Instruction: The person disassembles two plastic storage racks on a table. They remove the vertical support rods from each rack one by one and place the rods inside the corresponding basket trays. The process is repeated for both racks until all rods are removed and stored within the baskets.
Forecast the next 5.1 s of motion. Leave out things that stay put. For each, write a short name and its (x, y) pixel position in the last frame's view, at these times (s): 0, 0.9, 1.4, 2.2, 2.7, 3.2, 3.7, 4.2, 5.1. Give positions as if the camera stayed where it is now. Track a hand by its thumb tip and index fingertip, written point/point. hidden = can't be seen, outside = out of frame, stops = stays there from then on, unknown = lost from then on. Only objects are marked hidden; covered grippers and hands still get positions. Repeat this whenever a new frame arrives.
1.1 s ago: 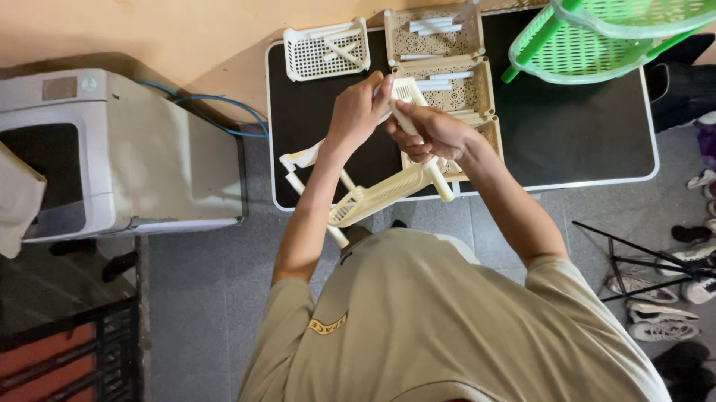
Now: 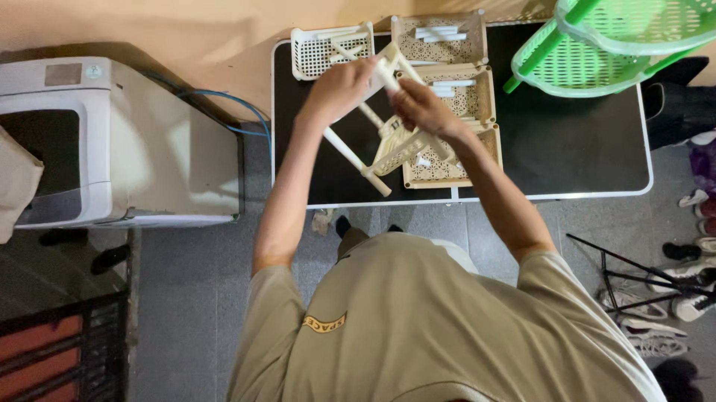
cream lattice basket tray: (351, 88) (353, 88) (362, 81) (367, 80) (361, 79) (373, 73) (345, 97) (326, 109) (346, 163)
cream rack tray with attached rods: (407, 144) (400, 145) (407, 137) (407, 143) (414, 135) (400, 148) (399, 160) (447, 125) (490, 167)
left hand: (370, 65)/(361, 88) (377, 53)/(372, 67) (375, 52)/(374, 67) (370, 43)/(366, 62) (347, 57)/(344, 76) (310, 69)/(315, 85) (419, 51)/(399, 68) (398, 38)/(383, 48) (400, 171)/(389, 166)
right hand: (395, 97)/(392, 105) (373, 89)/(384, 112) (371, 88)/(386, 102) (365, 108)/(374, 132) (360, 156)/(361, 134) (445, 65)/(448, 86) (415, 81)/(415, 112) (400, 90)/(411, 108) (544, 136)/(526, 161)

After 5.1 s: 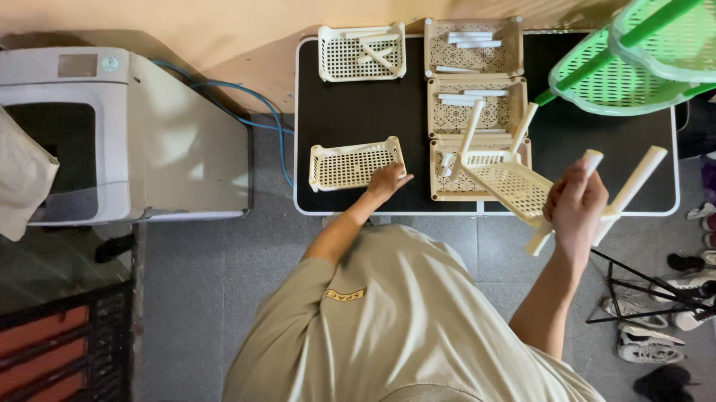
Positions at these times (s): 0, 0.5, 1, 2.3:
cream lattice basket tray: (356, 165) (370, 159) (370, 130) (371, 107)
cream rack tray with attached rods: (519, 190) (529, 185) (530, 175) (445, 87)
left hand: (412, 177)/(400, 170) (386, 189)/(386, 179) (377, 152)/(381, 148) (432, 111)/(430, 101)
right hand: (581, 163)/(558, 186) (606, 165)/(580, 187) (610, 165)/(581, 186) (451, 171)/(447, 164)

